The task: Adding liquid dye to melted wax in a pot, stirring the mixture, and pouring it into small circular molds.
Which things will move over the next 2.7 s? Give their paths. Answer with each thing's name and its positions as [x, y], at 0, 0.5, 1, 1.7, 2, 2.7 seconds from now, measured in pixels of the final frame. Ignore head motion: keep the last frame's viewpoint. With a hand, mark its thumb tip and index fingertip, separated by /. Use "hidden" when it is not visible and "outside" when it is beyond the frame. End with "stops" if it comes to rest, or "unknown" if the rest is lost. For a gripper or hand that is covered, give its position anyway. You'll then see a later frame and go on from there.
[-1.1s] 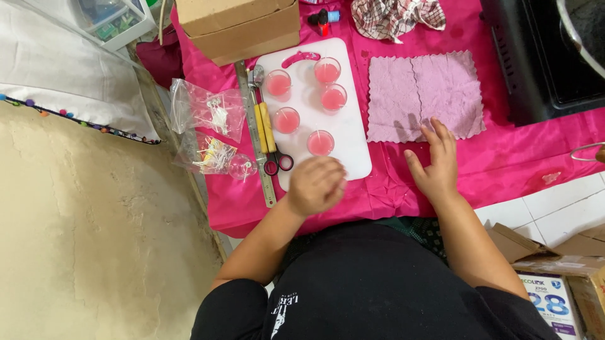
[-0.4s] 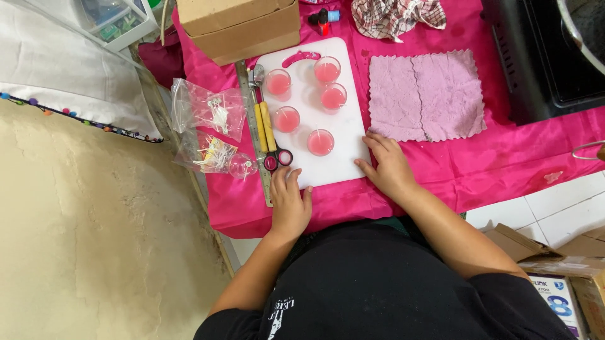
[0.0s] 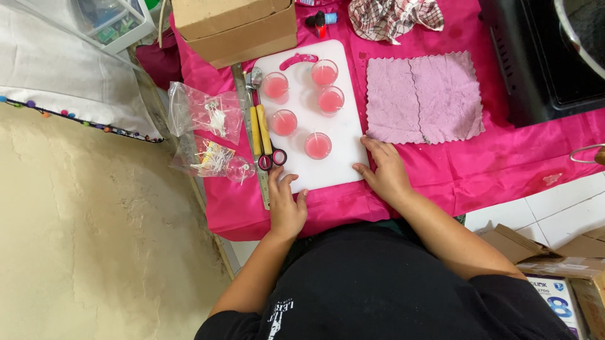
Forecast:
white plastic cutting board: [310, 116] [314, 117] [322, 116] [336, 115] stops
small glass of pink wax: [275, 87] [279, 86] [290, 84] [307, 80] stops
small glass of pink wax: [324, 74] [329, 74] [340, 73] [358, 71] stops
small glass of pink wax: [331, 100] [335, 101] [345, 100] [360, 98] stops
small glass of pink wax: [284, 123] [287, 122] [297, 121] [311, 117] stops
small glass of pink wax: [318, 145] [321, 146] [329, 146] [343, 144] stops
left hand: [304, 191]/[295, 179] [305, 194]/[298, 179] [306, 196]/[304, 176] [306, 196]/[317, 173] [308, 197]/[321, 175] [304, 139]/[305, 133]
right hand: [354, 165]/[361, 139] [357, 168]/[365, 142] [365, 170]/[374, 143] [378, 170]/[389, 143] [381, 171]/[390, 145] [408, 134]/[418, 122]

